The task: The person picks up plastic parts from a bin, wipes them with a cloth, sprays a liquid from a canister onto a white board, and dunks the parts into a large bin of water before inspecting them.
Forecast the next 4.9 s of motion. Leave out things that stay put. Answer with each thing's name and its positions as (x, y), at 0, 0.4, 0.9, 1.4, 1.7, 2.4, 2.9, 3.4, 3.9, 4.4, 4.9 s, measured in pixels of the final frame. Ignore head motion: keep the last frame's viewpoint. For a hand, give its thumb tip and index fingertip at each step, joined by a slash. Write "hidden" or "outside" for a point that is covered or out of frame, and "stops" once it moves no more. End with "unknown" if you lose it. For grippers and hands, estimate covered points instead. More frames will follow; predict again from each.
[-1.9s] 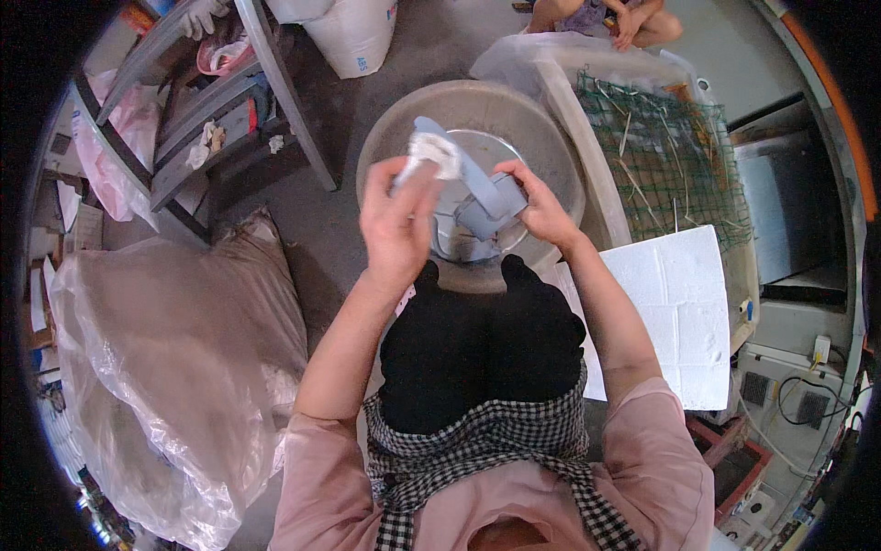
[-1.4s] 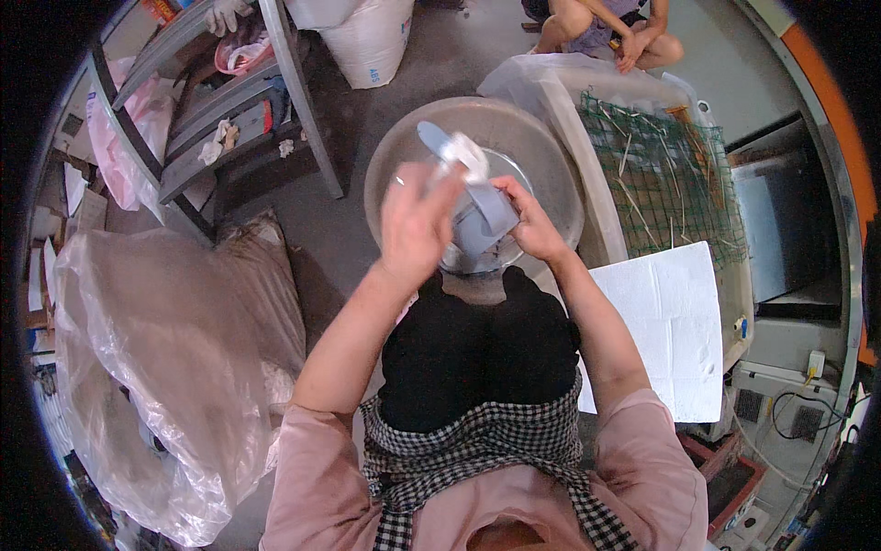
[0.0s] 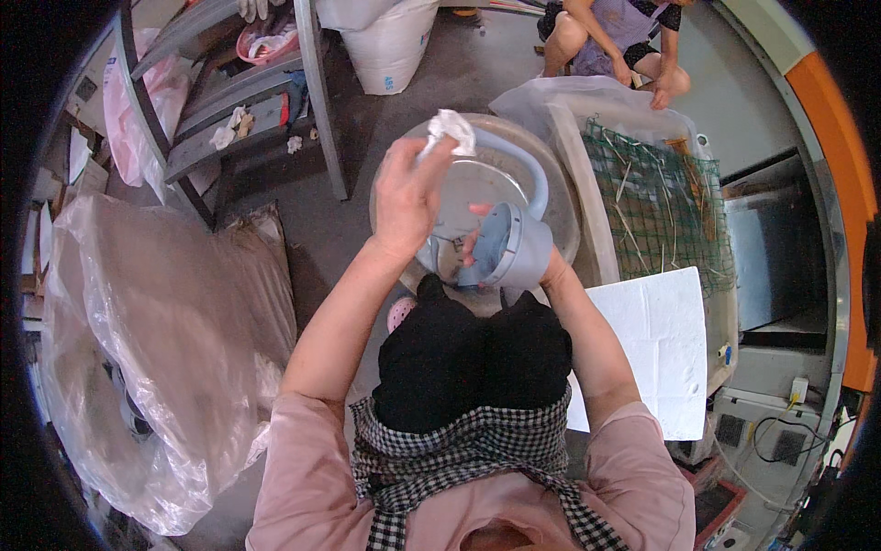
crumpled white cloth: (450, 132) (396, 107) (414, 111) (376, 109) (433, 128) (420, 133) (315, 296) (195, 343) (211, 306) (301, 274) (341, 239)
blue-gray plastic part with handle: (513, 244) (545, 231) (539, 238) (525, 232) (512, 238) (506, 243) (379, 285) (327, 361) (200, 343) hidden hidden
blue-gray plastic part with handle: (472, 274) (472, 274) (472, 274) (472, 274) (472, 274) (472, 274) (472, 274) (472, 274) (472, 274) (472, 274) (453, 263)
left hand: (442, 162)/(449, 138) (404, 136)/(407, 126) (421, 137)/(420, 127) (383, 137)/(385, 131) (437, 166)/(438, 149) (424, 166)/(424, 153) (310, 303)/(322, 298) (207, 373)/(211, 361) (202, 322)/(219, 304) (287, 282)/(301, 275) (330, 242)/(342, 242)
right hand: (501, 238)/(473, 206) (532, 243)/(489, 198) (516, 233)/(483, 204) (520, 227)/(515, 192) (514, 233)/(509, 193) (508, 242)/(503, 207) (382, 274)/(343, 229) (349, 333)/(284, 325) (193, 334)/(126, 270) (412, 183)/(411, 157) (470, 285)/(466, 266)

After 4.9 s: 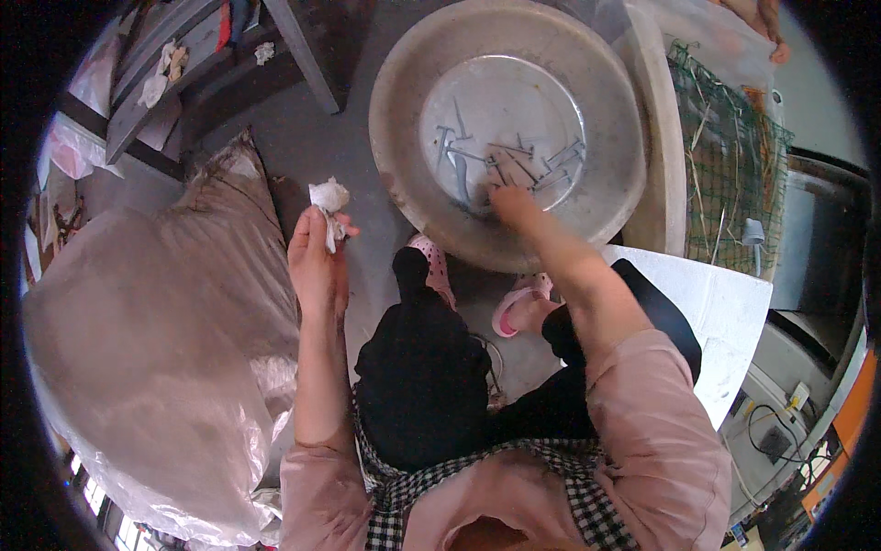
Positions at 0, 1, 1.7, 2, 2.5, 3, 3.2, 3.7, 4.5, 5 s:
crumpled white cloth: (329, 201) (198, 356) (143, 254) (243, 445) (118, 252) (121, 257) (120, 244) (122, 222) (80, 274) (187, 339)
blue-gray plastic part with handle: (485, 193) (404, 417) (378, 431) (387, 447) (387, 450) (382, 458) (378, 507) (397, 471) outside outside
left hand: (312, 210)/(332, 204) (273, 284)/(253, 277) (173, 247)/(182, 218) (279, 330)/(268, 319) (163, 239)/(179, 213) (199, 243)/(197, 208) (144, 227)/(168, 191) (176, 224)/(177, 198) (143, 245)/(113, 231) (222, 303)/(228, 279)
right hand: (502, 215)/(497, 190) (493, 285)/(414, 228) (484, 302)/(400, 260) (489, 314)/(411, 262) (491, 331)/(405, 256) (482, 338)/(396, 261) (505, 355)/(384, 252) (485, 335)/(406, 232) (533, 315)/(346, 282) (456, 364)/(339, 249)

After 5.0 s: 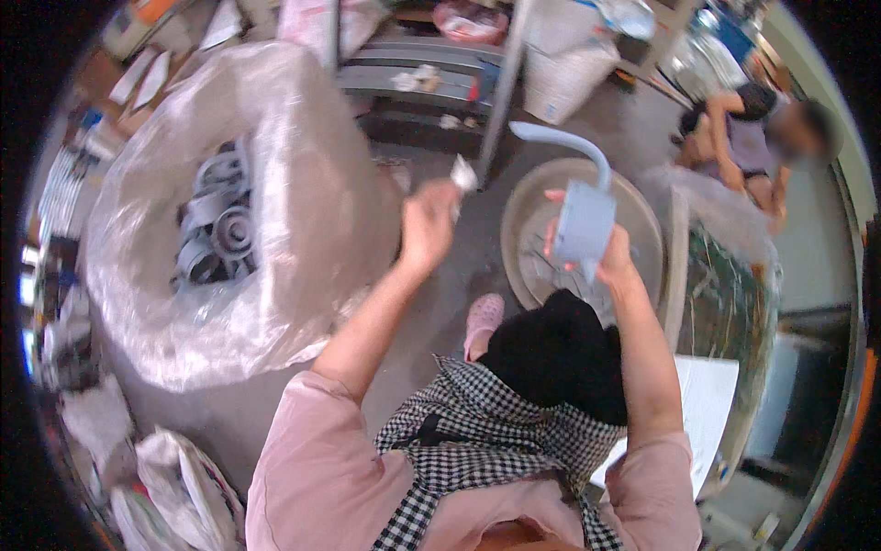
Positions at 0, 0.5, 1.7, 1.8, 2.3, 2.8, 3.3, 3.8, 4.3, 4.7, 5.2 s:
crumpled white cloth: (463, 176) (435, 289) (476, 73) stops
blue-gray plastic part with handle: (584, 220) (177, 186) hidden hidden hidden hidden hidden hidden hidden hidden hidden
blue-gray plastic part with handle: hidden hidden hidden hidden (694, 474) (694, 474) (694, 474) (694, 474) (684, 463) (704, 452) (720, 442)
white foam board: (699, 410) (699, 410) (699, 410) (693, 417) (689, 489) (664, 478) (678, 487) (688, 474) (681, 458) (699, 466) (699, 454)
left hand: (454, 193)/(452, 192) (436, 277)/(442, 278) (485, 142)/(482, 134) (527, 166)/(527, 154) (676, 424)/(704, 427) (689, 404)/(717, 400) (691, 454)/(714, 446) (679, 462)/(690, 459) (682, 466)/(693, 455) (683, 462)/(703, 462) (703, 432)/(723, 425)
right hand: (597, 212)/(554, 193) (210, 207)/(223, 117) (652, 443)/(667, 434) (673, 465)/(693, 460) (662, 494)/(684, 492) (661, 500)/(681, 497) (663, 503)/(679, 499) (673, 473)/(680, 484) (679, 459)/(677, 466) (696, 460)/(690, 458) (713, 449)/(713, 451)

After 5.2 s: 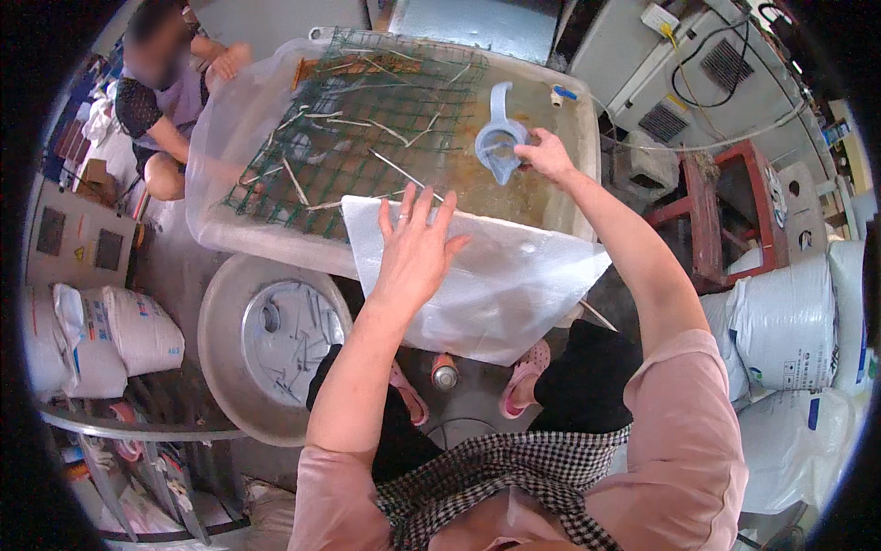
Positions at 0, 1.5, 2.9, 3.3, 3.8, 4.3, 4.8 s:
blue-gray plastic part with handle: (501, 143) (203, 369) (348, 180) (550, 184) (478, 166) (458, 170) (458, 170)
white foam board: (475, 275) (436, 284) (470, 306) (484, 298) (464, 299) (481, 313) (485, 309)
long metal rod: (410, 176) (410, 176) (410, 176) (410, 176) (410, 176) (538, 210) (623, 233)
left hand: (454, 232)/(445, 191) (253, 354)/(234, 349) (408, 233)/(325, 193) (489, 280)/(475, 252) (461, 286)/(451, 273) (484, 299)/(477, 288) (482, 299)/(477, 283)
right hand: (516, 149)/(524, 139) (231, 347)/(244, 334) (436, 169)/(418, 118) (547, 193)/(546, 168) (473, 197)/(471, 172) (537, 252)/(533, 234) (643, 266)/(637, 246)

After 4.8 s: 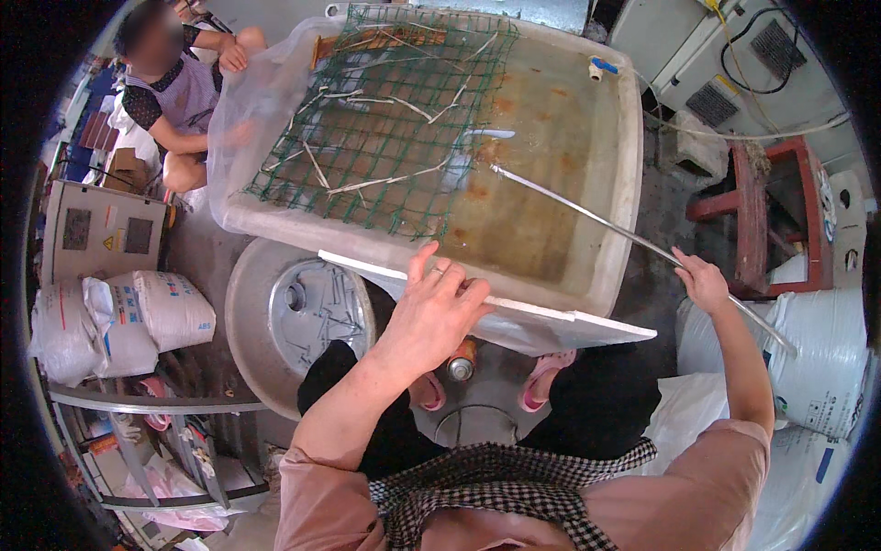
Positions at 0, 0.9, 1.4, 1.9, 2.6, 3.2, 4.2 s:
white foam board: (496, 311) (495, 303) (487, 300) (494, 291) (488, 292) (477, 293) (483, 290)
long metal rod: (650, 247) (550, 187) (596, 200) (560, 200) (472, 202) (553, 196) (605, 166)
left hand: (483, 310)/(477, 294) (481, 291)/(477, 282) (473, 296)/(480, 282) (478, 293)/(484, 278) (471, 286)/(471, 272) (478, 285)/(478, 270) (486, 269)/(480, 245)
right hand: (677, 268)/(673, 245) (526, 185)/(520, 171) (611, 213)/(603, 196) (548, 207)/(535, 196) (478, 208)/(465, 195) (542, 203)/(525, 191) (633, 194)/(631, 181)

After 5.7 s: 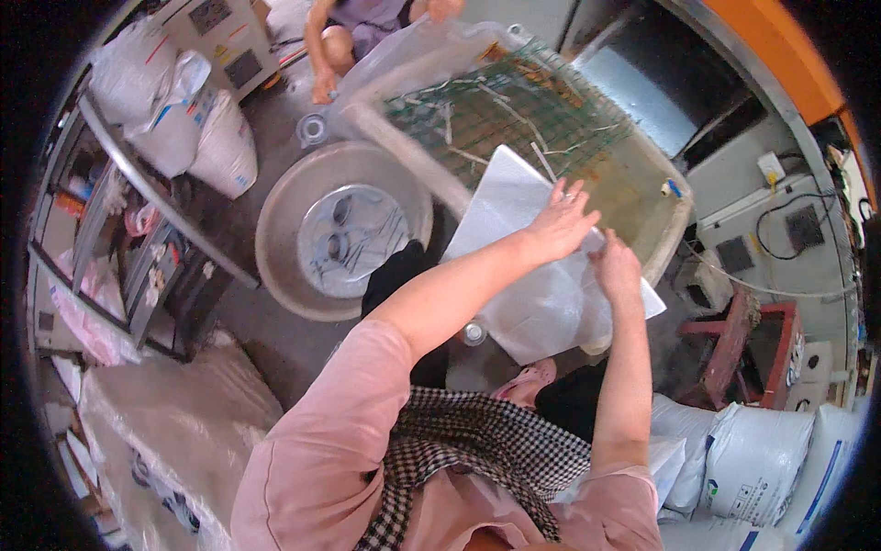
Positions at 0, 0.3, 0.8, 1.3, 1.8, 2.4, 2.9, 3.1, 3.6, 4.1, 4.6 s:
blue-gray plastic part with handle: (314, 131) (314, 131) (314, 131) (314, 131) (355, 166) (241, 225) (214, 259) (209, 265) (171, 294) stops
white foam board: (544, 269) (537, 274) (531, 248) (524, 247) (525, 244) (522, 251) (522, 261) stops
left hand: (575, 243)/(590, 215) (574, 224)/(579, 187) (328, 282)/(315, 271) (380, 244)/(363, 215) (358, 213)/(346, 213) (248, 248)/(264, 232) (236, 265)/(252, 250) (235, 266)/(254, 250) (233, 277)/(250, 260) (232, 278)/(244, 260) (221, 283)/(233, 263)
right hand: (593, 256)/(605, 237) (592, 253)/(605, 217) (570, 246)/(565, 221) (567, 275)/(547, 241) (554, 269)/(535, 245) (530, 247)/(511, 225) (451, 221)/(446, 195) (324, 229)/(339, 205) (298, 209)/(286, 238) (296, 210)/(283, 238) (295, 210)/(289, 221)

